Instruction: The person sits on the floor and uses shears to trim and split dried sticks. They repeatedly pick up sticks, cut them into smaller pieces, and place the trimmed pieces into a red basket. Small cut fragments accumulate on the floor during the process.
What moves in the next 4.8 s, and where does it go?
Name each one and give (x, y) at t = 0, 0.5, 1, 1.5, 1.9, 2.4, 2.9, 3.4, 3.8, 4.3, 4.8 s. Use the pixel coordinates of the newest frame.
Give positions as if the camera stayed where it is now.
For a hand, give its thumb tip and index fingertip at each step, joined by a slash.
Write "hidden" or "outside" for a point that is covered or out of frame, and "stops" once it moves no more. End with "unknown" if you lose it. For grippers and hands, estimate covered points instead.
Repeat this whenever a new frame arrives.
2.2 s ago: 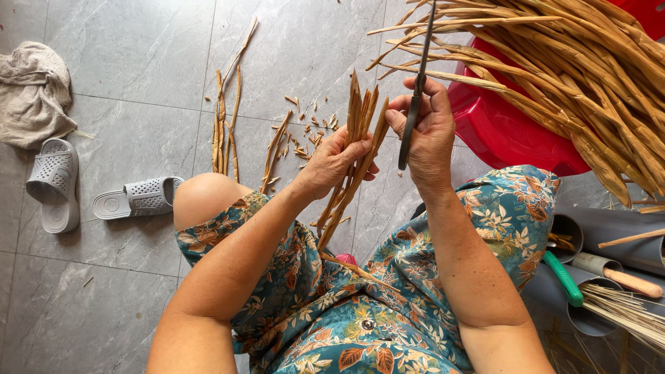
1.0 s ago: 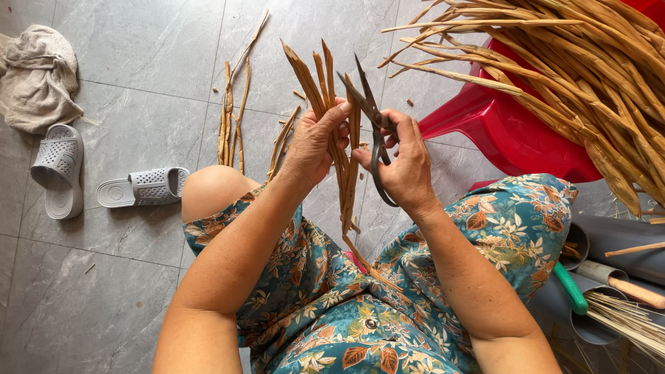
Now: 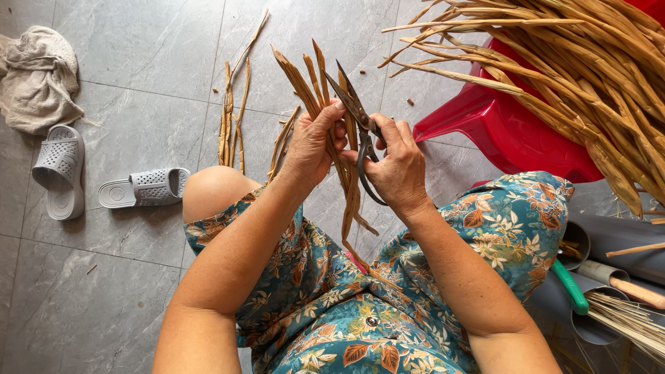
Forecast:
dark metal shears: (363, 119) (365, 119) (372, 118) (428, 87) (429, 89) (409, 118) (404, 126) (342, 116) (407, 79) (531, 106) (621, 139)
bunch of dried stalks: (338, 145) (340, 146) (339, 145) (356, 157) (364, 161) (354, 152) (351, 152) (332, 159) (359, 149) outside (585, 4)
left hand: (339, 104)/(343, 109) (344, 108)/(347, 110) (348, 112)/(351, 115) (376, 141)/(382, 140) (385, 155)/(392, 161) (378, 148)/(381, 150) (376, 146)/(383, 150) (347, 165)/(350, 151) (358, 159)/(369, 148) outside (623, 46)/(662, 28)
right hand: (343, 156)/(369, 120) (344, 155)/(371, 119) (351, 146)/(372, 123) (397, 118)/(417, 85) (404, 118)/(428, 78) (413, 142)/(411, 108) (404, 147)/(406, 114) (333, 150)/(350, 115) (380, 112)/(401, 82) (481, 118)/(510, 96) (564, 141)/(586, 119)

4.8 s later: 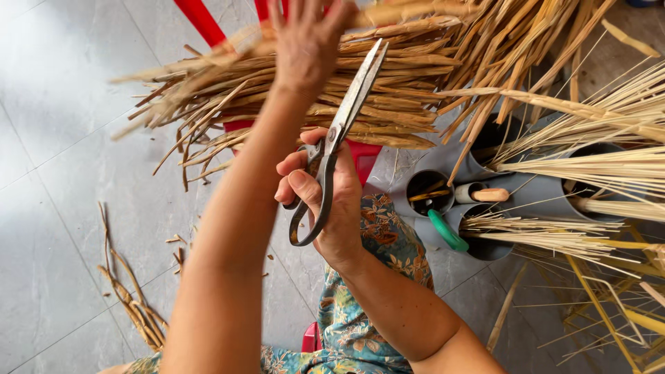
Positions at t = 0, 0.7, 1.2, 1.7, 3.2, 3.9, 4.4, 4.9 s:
dark metal shears: (334, 135) (354, 106) (351, 117) (339, 125) (223, 190) (216, 193) (205, 190) (231, 160)
bunch of long dried stalks: (127, 301) (127, 301) (127, 301) (127, 301) hidden (220, 198) (219, 230) (215, 222)
left hand: (332, 37)/(338, 11) (210, 126)/(195, 99) (138, 349)/(129, 351) (197, 348)/(193, 352) unknown
right hand: (294, 173)/(306, 138) (333, 127)/(334, 104) (359, 94)/(351, 104) (342, 103)/(342, 115) (216, 213)/(215, 188) (202, 223)/(204, 194) (207, 228)/(205, 211) (215, 212)/(221, 176)

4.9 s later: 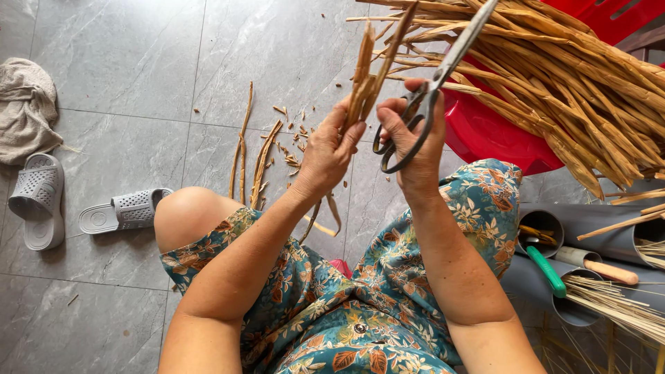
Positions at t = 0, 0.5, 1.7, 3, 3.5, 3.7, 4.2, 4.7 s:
dark metal shears: (437, 79) (434, 75) (462, 75) (372, 104) (369, 105) (371, 103) (381, 105) (385, 102)
bunch of long dried stalks: (350, 119) (352, 126) (360, 149) (353, 126) (352, 128) (354, 129) (347, 125) (330, 127)
left hand: (361, 125)/(357, 96) (367, 128)/(373, 114) (371, 157)/(380, 150) (353, 134)/(355, 113) (355, 135)/(360, 116) (357, 135)/(366, 134) (349, 128)/(355, 111) (330, 116)/(350, 112)
right hand: (384, 110)/(410, 86) (392, 108)/(407, 81) (418, 98)/(442, 74) (343, 135)/(380, 107) (344, 134)/(373, 111) (345, 132)/(377, 110) (358, 123)/(378, 112) (361, 125)/(376, 107)

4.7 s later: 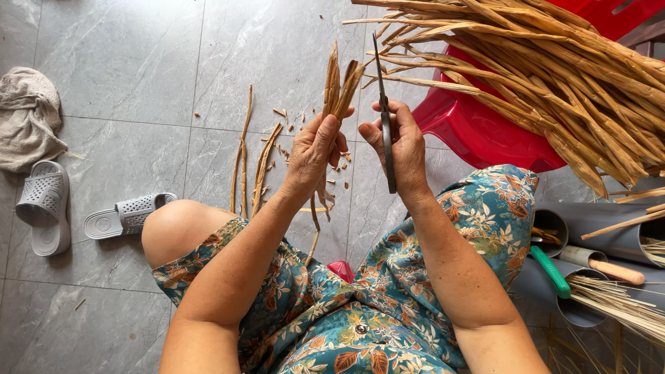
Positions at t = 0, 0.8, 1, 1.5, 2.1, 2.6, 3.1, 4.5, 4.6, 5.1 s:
dark metal shears: (383, 104) (372, 110) (367, 109) (358, 110) (359, 112) (357, 112) (360, 113) (411, 87) (402, 89) (433, 87)
bunch of long dried stalks: (328, 130) (325, 137) (321, 137) (321, 138) (326, 141) (329, 140) (329, 140) (355, 146) (349, 141) (374, 136)
left hand: (329, 120)/(349, 114) (331, 120)/(339, 109) (329, 119)/(331, 107) (327, 120)/(328, 109) (329, 120)/(336, 115) (332, 120)/(345, 117) (334, 121)/(344, 119) (368, 148)/(365, 130) (363, 145)/(361, 133) (380, 160)/(380, 169)
right hand: (360, 128)/(375, 109) (345, 138)/(369, 110) (341, 142)/(372, 107) (335, 146)/(366, 107) (336, 144)/(364, 110) (336, 146)/(358, 116) (342, 142)/(356, 121) (377, 115)/(398, 90) (369, 121)/(389, 95) (393, 107)/(411, 90)

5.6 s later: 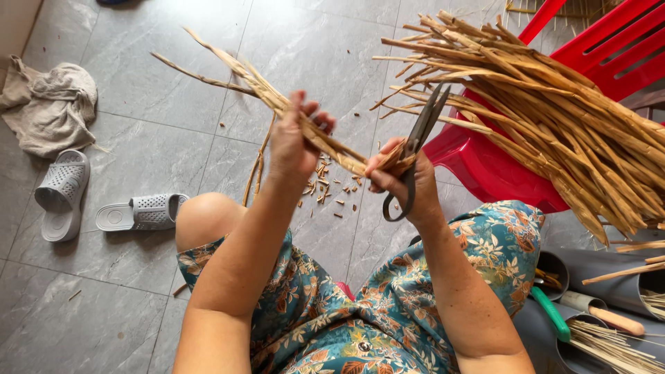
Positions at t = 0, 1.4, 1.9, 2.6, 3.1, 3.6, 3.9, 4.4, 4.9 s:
dark metal shears: (414, 145) (397, 152) (391, 156) (384, 164) (368, 164) (381, 165) (356, 207) stops
bunch of long dried stalks: (306, 127) (277, 133) (281, 142) (283, 147) (305, 159) (294, 143) (294, 139) (295, 137) (282, 137)
left hand: (291, 98)/(303, 98) (298, 115)/(294, 121) (314, 132)/(318, 130) (317, 138)/(315, 135) (343, 153)/(339, 153) (328, 126)/(327, 129) (321, 113)/(317, 123) (315, 116)/(312, 121) (293, 111)/(296, 114)
right hand: (376, 172)/(387, 150) (378, 176)/(392, 152) (373, 176)/(382, 157) (365, 187)/(382, 164) (350, 191)/(366, 164) (367, 195)/(369, 176) (354, 238)/(347, 212) (350, 236)/(349, 217) (357, 238)/(355, 220)

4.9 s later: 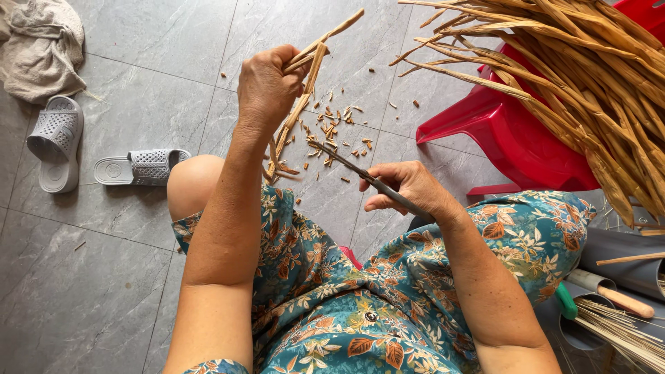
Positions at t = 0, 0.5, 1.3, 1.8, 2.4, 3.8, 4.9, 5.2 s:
dark metal shears: (367, 178) (370, 131) (386, 94) (464, 84) (557, 146) (560, 171) (530, 92) (475, 94)
bunch of long dried stalks: (291, 93) (311, 105) (329, 78) (382, 34) outside hidden hidden hidden
bunch of thin dried stalks: (286, 146) (286, 146) (286, 146) (286, 146) (286, 146) (286, 146) (223, 109) (192, 75)
left hand: (304, 64)/(307, 68) (309, 46)/(325, 72) (351, 114)/(358, 93) (393, 53)/(400, 55) outside (236, 162)/(232, 165) (251, 138)/(249, 135) (202, 30)/(205, 30)
right hand: (367, 207)/(365, 188) (339, 162)/(357, 125) (376, 129)/(403, 98) (427, 117)/(479, 90) (516, 139)/(566, 131) (583, 127)/(565, 145) (495, 96)/(511, 83) (441, 97)/(461, 85)

